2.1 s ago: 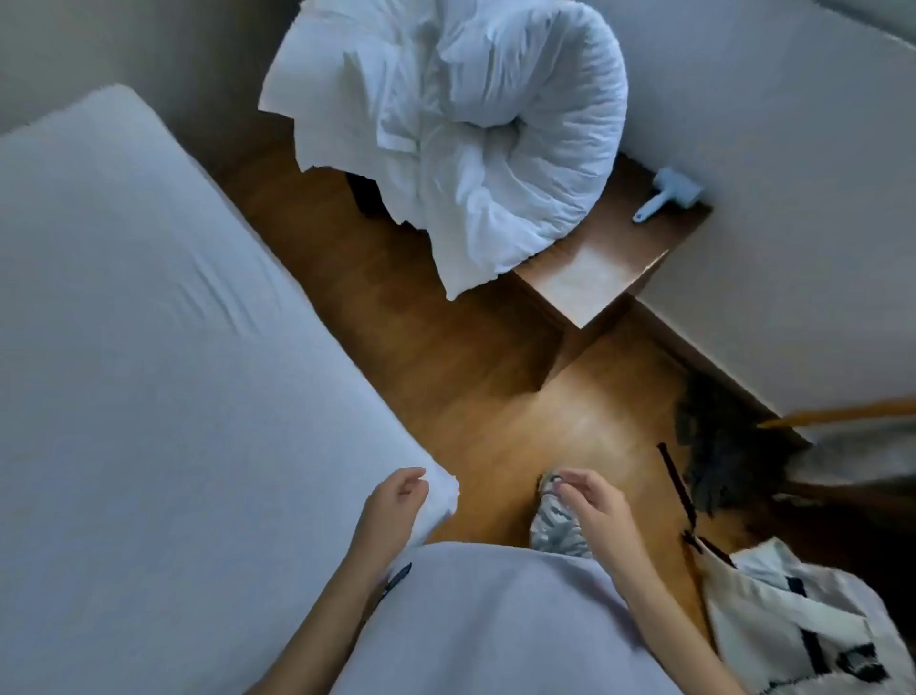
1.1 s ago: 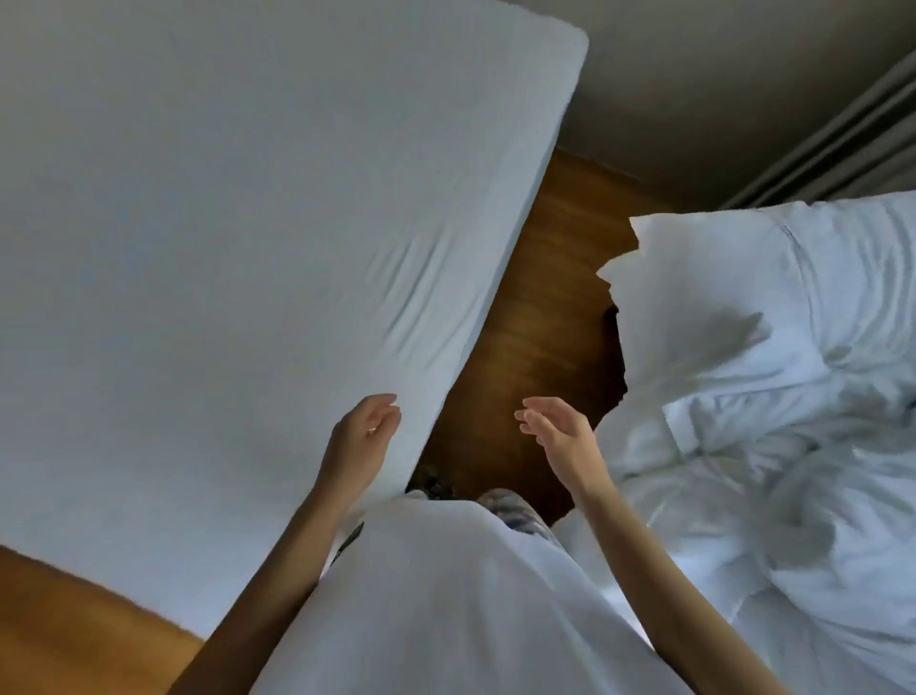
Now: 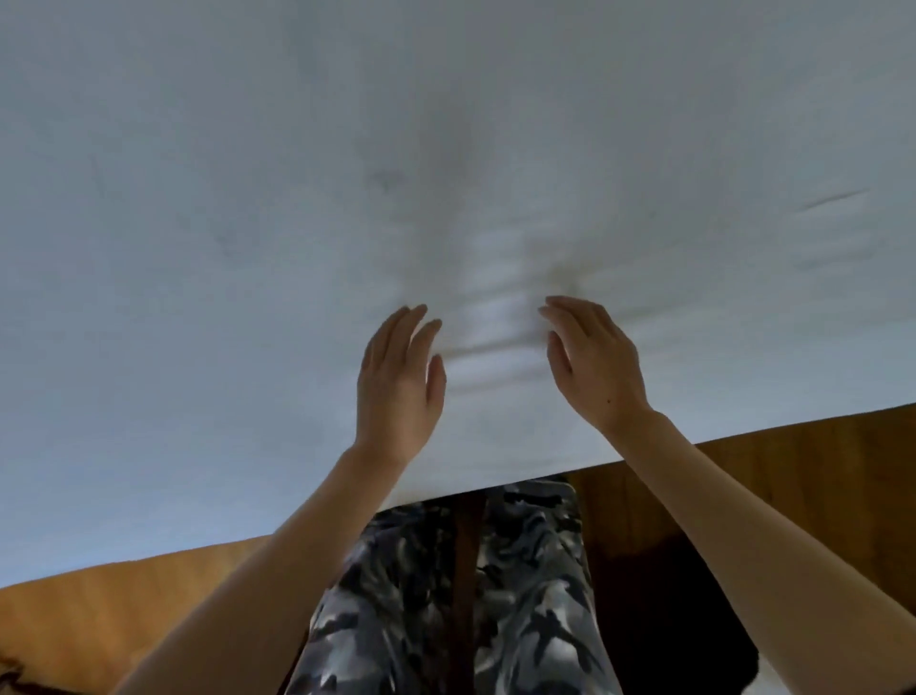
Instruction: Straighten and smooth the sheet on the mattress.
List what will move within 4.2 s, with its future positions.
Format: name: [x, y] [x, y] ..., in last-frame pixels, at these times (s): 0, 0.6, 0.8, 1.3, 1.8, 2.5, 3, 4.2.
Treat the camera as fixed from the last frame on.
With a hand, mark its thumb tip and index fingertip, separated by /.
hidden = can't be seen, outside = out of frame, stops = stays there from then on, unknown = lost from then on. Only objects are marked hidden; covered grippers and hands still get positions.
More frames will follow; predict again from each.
left hand: [432, 353]/[431, 324] [457, 484]/[478, 439] [456, 497]/[482, 458] [549, 345]/[550, 297] [526, 470]/[554, 430] [795, 348]/[809, 295] [755, 422]/[786, 389] outside
right hand: [553, 333]/[545, 313] [521, 460]/[499, 414] [527, 461]/[500, 417] [570, 317]/[574, 266] [578, 460]/[564, 410] [856, 308]/[875, 256] [807, 424]/[807, 372] outside

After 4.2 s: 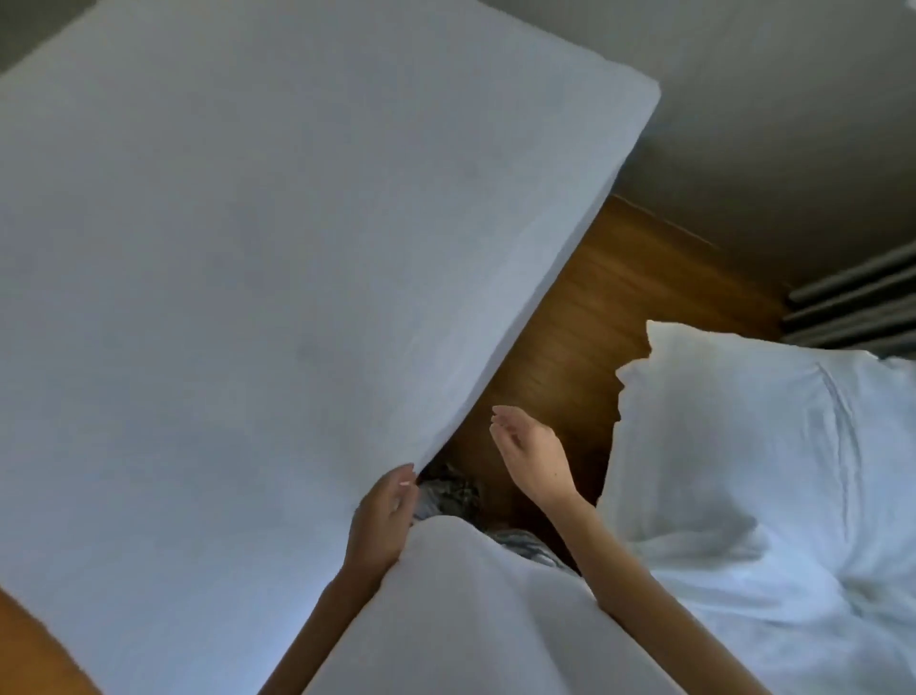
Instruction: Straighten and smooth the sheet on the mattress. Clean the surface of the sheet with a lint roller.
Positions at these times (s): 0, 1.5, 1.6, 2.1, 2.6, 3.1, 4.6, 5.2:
light blue lint roller: hidden outside outside outside outside outside [148, 660] [83, 620]
left hand: [412, 487]/[415, 465] outside outside outside outside outside outside/[125, 622] [77, 659]/[22, 593]
right hand: [494, 424]/[492, 406] outside outside outside outside outside [200, 668]/[214, 639] [139, 622]/[158, 626]

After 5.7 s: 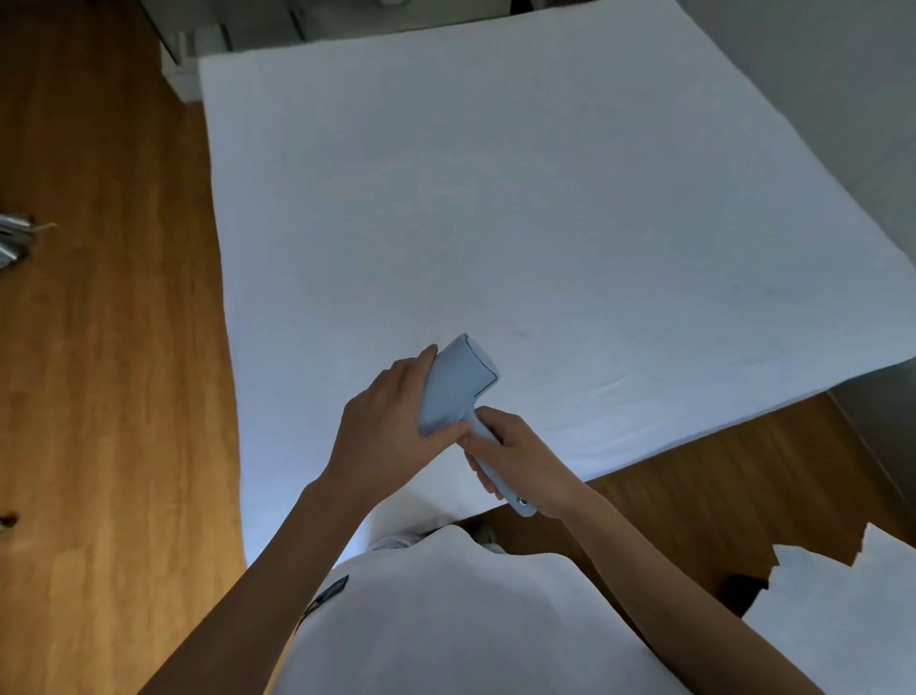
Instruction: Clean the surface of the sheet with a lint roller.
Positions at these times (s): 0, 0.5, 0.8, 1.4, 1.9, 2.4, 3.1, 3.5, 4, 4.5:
light blue lint roller: [458, 394] [416, 421] [382, 423] [418, 360] [516, 293] [489, 366] [465, 397] [405, 346] [422, 357] [506, 400]
left hand: [468, 422]/[429, 350] [403, 368]/[424, 378] [372, 361]/[404, 369] [413, 371]/[417, 366] [479, 333]/[461, 317] [437, 398]/[430, 394] [410, 419]/[392, 409] [409, 419]/[391, 410] [410, 419]/[391, 409] [428, 394]/[410, 381]
right hand: [456, 425]/[461, 448] [441, 445]/[444, 457] [424, 445]/[424, 456] [437, 414]/[437, 419] [522, 344]/[520, 334] [500, 385]/[509, 387] [475, 414]/[484, 416] [414, 361]/[422, 360] [434, 375]/[440, 374] [512, 414]/[522, 418]

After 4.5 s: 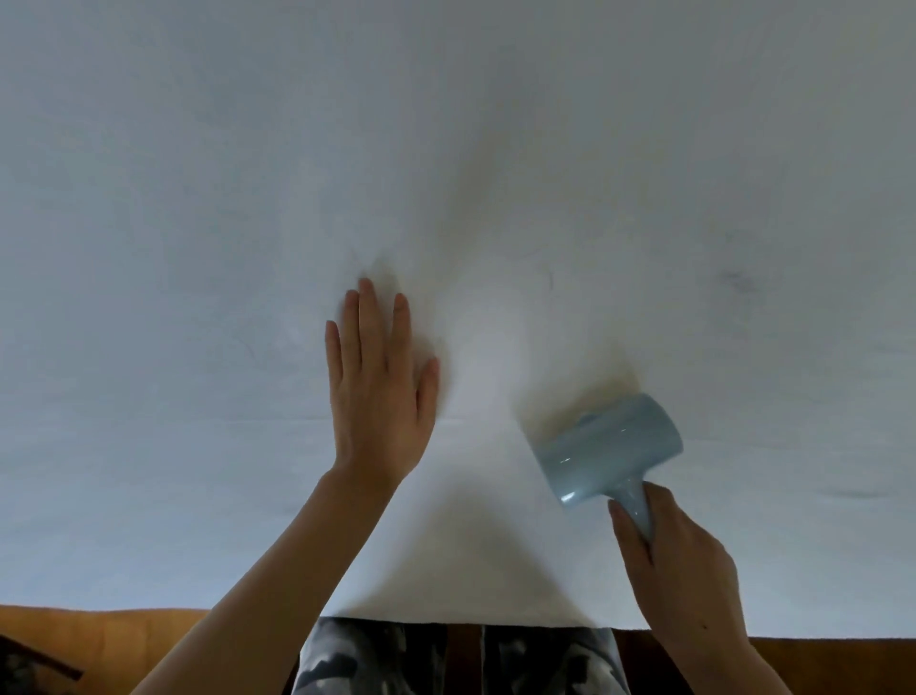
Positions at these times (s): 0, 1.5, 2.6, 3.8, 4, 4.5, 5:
light blue lint roller: [611, 456] [675, 490] [650, 381] [336, 349] [458, 413] [702, 473] [800, 486]
left hand: [424, 349]/[390, 293] [484, 359]/[446, 305] [443, 379]/[410, 326] [198, 433]/[133, 402] [196, 436]/[129, 405] [508, 422]/[456, 383] [623, 358]/[577, 313]
right hand: [610, 511]/[627, 518] [662, 536]/[677, 540] [648, 426]/[667, 433] [357, 375]/[365, 339] [479, 446]/[497, 428] [716, 529]/[741, 536] [820, 534]/[816, 531]

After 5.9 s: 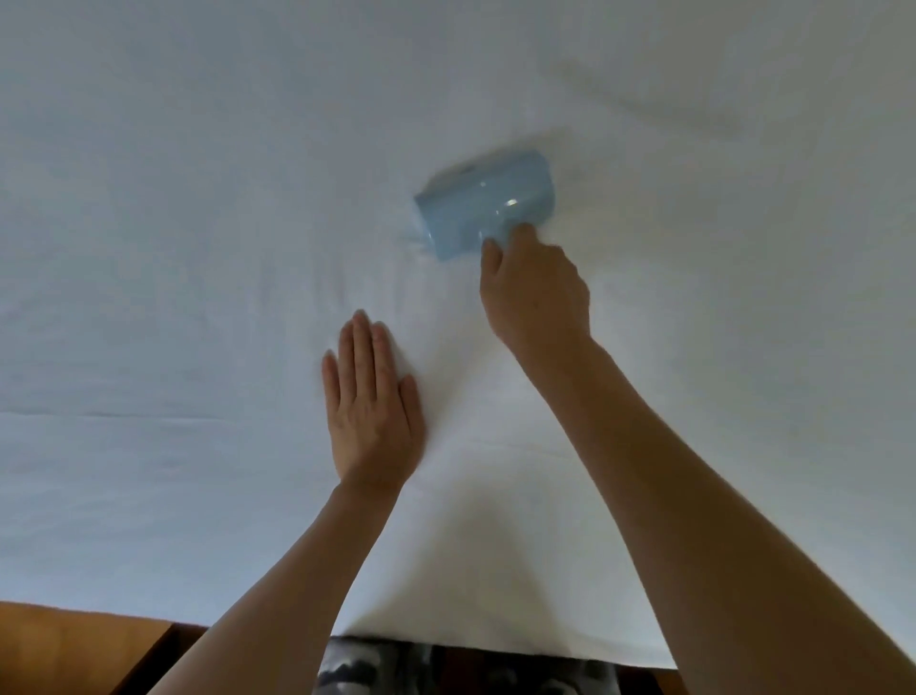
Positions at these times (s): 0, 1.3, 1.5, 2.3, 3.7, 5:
light blue lint roller: [487, 209] [579, 204] [574, 190] [713, 505] [753, 345] [808, 403]
left hand: [397, 369]/[366, 327] [497, 391]/[462, 345] [498, 392]/[462, 345] [508, 404]/[464, 359] [560, 296]/[515, 250] [575, 324]/[511, 285]
right hand: [494, 232]/[511, 237] [590, 231]/[595, 230] [586, 213]/[591, 214] [729, 542]/[727, 527] [762, 383]/[776, 400] [838, 429]/[839, 439]

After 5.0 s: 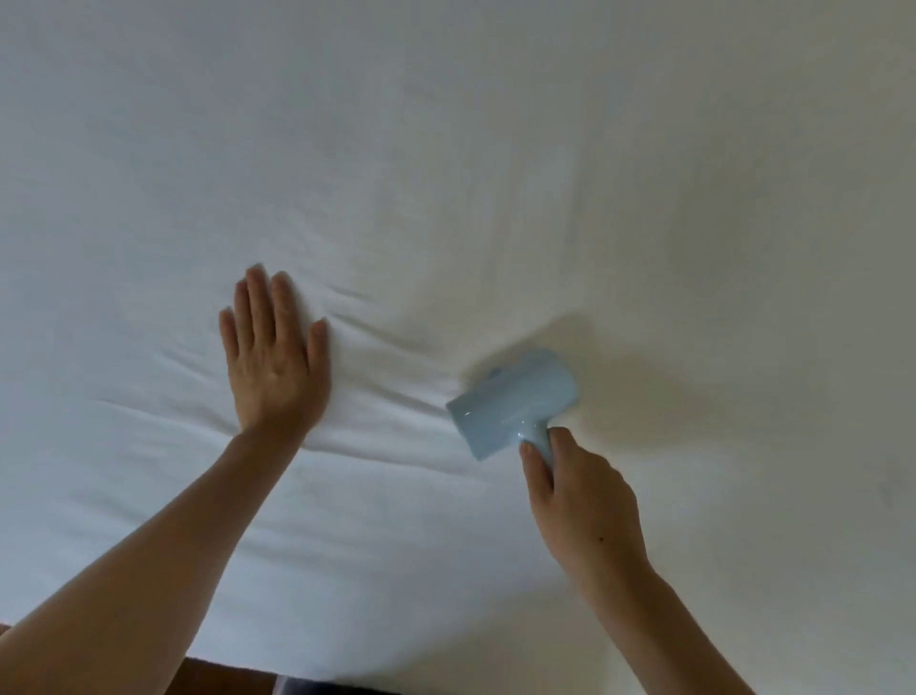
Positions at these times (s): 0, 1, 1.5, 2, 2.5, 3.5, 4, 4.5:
light blue lint roller: [515, 410] [511, 304] [599, 480] [660, 666] [397, 502] outside [706, 552] [609, 449]
left hand: [318, 318]/[268, 277] [434, 407]/[417, 358] [429, 408]/[419, 360] [389, 440]/[383, 393] [301, 498]/[286, 446] [634, 521]/[612, 469] [561, 536]/[518, 495] [539, 544]/[504, 497]
right hand: [531, 435]/[545, 449] [522, 324]/[533, 319] [614, 519]/[619, 507] outside [424, 534]/[441, 518] outside [740, 595]/[738, 582] [631, 467]/[633, 452]

